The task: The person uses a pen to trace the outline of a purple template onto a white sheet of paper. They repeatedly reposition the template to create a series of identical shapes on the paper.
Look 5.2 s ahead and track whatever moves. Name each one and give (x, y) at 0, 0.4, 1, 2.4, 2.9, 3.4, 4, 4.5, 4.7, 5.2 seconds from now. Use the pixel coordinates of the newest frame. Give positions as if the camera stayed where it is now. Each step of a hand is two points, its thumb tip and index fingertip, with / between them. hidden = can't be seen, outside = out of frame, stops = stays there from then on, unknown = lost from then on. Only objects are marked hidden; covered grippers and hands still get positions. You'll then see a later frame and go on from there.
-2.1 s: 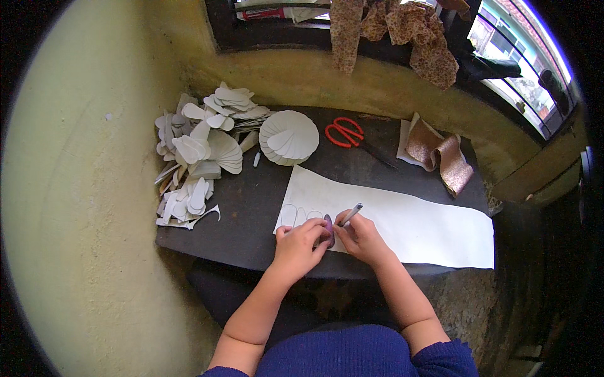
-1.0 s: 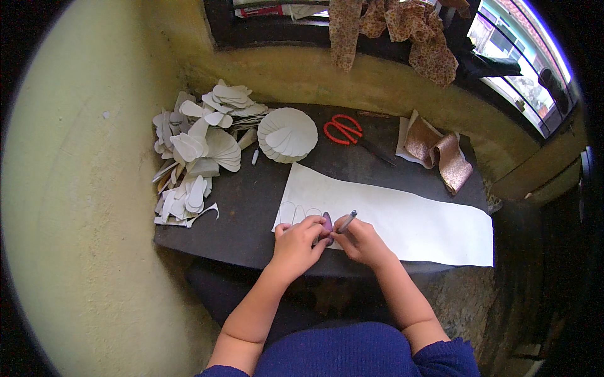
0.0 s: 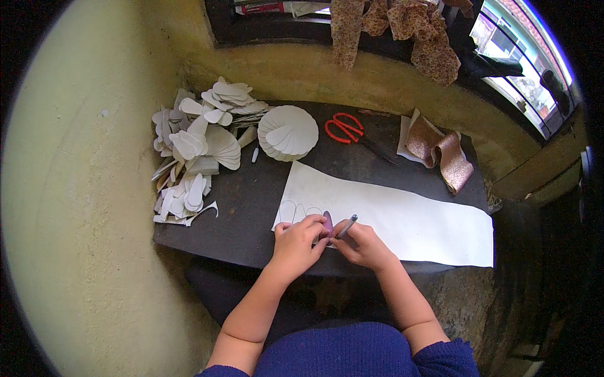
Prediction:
grey ballpoint pen: (345, 228) (348, 222) (349, 228) (351, 236) (362, 234) (358, 248) (357, 253) (357, 255) (356, 256) (357, 250)
right hand: (332, 243)/(335, 234) (333, 242)/(336, 234) (334, 240)/(339, 234) (334, 247)/(336, 241) (339, 237)/(343, 232) (331, 252)/(337, 246) stops

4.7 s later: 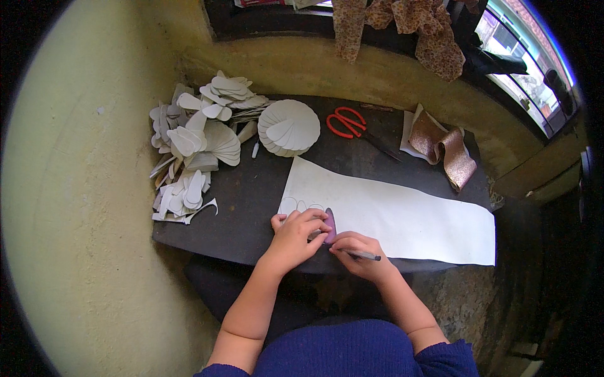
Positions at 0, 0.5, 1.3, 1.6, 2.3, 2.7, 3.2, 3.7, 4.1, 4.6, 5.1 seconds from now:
grey ballpoint pen: (359, 254) (360, 248) (337, 231) (333, 232) (334, 227) (334, 225) (339, 215) (341, 211) (347, 210) (377, 180) (362, 188)
left hand: (322, 238)/(325, 232) (323, 238)/(326, 233) (319, 237)/(326, 230) (316, 230)/(330, 212) (314, 229)/(329, 210) (314, 229)/(328, 210) (313, 228)/(327, 209) (313, 228)/(325, 207) (313, 229)/(326, 207) (335, 238)/(330, 210) (320, 237)/(327, 210)
right hand: (335, 253)/(336, 248) (337, 250)/(338, 245) (332, 245)/(330, 238) (328, 245)/(326, 234) (327, 240)/(325, 233) (326, 239)/(326, 232) (326, 235)/(325, 223) (327, 229)/(327, 217) (331, 221)/(331, 215) (352, 189)/(353, 189) (340, 195)/(339, 194)

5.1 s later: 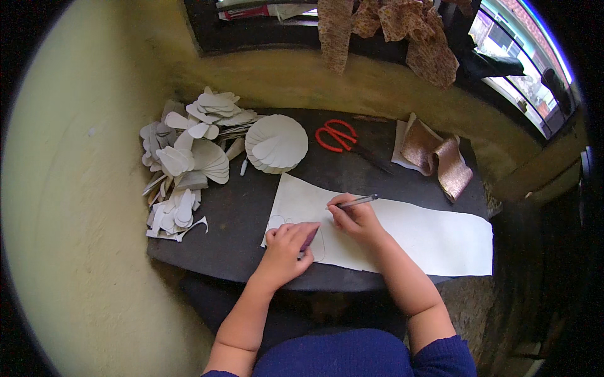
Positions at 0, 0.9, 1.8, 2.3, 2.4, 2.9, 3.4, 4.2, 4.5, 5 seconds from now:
grey ballpoint pen: (352, 203) (344, 238) (353, 223) (346, 224) (345, 225) (344, 226) stops
purple teardrop template: (309, 238) (312, 233) (335, 234) (325, 237) (325, 237) (328, 242) stops
left hand: (310, 253)/(316, 226) (310, 240)/(306, 223) (305, 263)/(306, 247) (320, 257)/(318, 227) (322, 257)/(317, 225) (325, 263)/(320, 229) stops
right hand: (329, 211)/(328, 210) (322, 238)/(322, 228) (333, 226)/(336, 220) (331, 231)/(331, 218) (330, 232)/(330, 217) (331, 235)/(329, 221) (333, 241)/(330, 222) stops

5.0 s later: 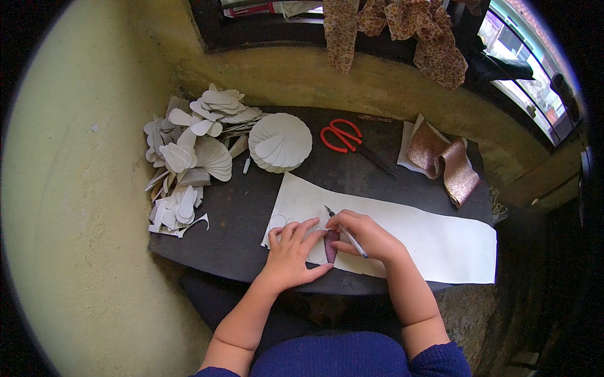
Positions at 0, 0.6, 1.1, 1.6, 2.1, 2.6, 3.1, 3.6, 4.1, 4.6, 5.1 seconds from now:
grey ballpoint pen: (346, 233) (346, 232) (348, 232) (358, 204) (353, 209) (354, 210) stops
right hand: (335, 246)/(331, 226) (334, 246)/(330, 225) (334, 242)/(330, 224) (340, 216)/(334, 214) (333, 226)/(335, 222) (334, 226)/(336, 223) (334, 228)/(338, 224) (333, 230)/(336, 226) (332, 230)/(334, 226) (334, 230)/(336, 225) (336, 228)/(340, 224)

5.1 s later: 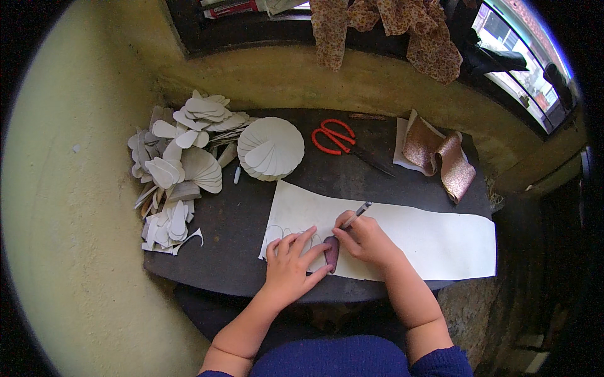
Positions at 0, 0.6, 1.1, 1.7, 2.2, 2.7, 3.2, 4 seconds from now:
grey ballpoint pen: (353, 219) (353, 226) (356, 227) (361, 233) (362, 239) (364, 236) (363, 240) (363, 243)
right hand: (334, 234)/(338, 229) (336, 236)/(341, 232) (339, 237)/(343, 232) (342, 242)/(347, 237) (342, 245)/(347, 241) (342, 245)/(348, 243) (342, 247)/(347, 245) (341, 252)/(348, 252)

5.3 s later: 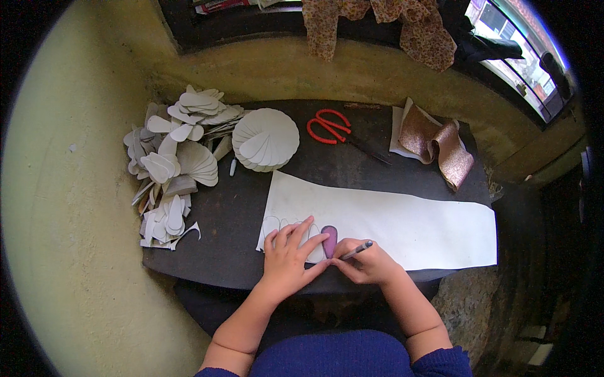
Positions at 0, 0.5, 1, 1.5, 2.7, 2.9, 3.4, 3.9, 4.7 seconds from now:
grey ballpoint pen: (354, 252) (361, 238) (358, 249) (356, 257) (357, 249) (347, 253) (339, 257) (344, 253) (343, 254)
right hand: (336, 262)/(339, 260) (338, 244)/(344, 241) (338, 254)/(343, 250) (334, 264)/(340, 262) (334, 261)/(341, 256) stops

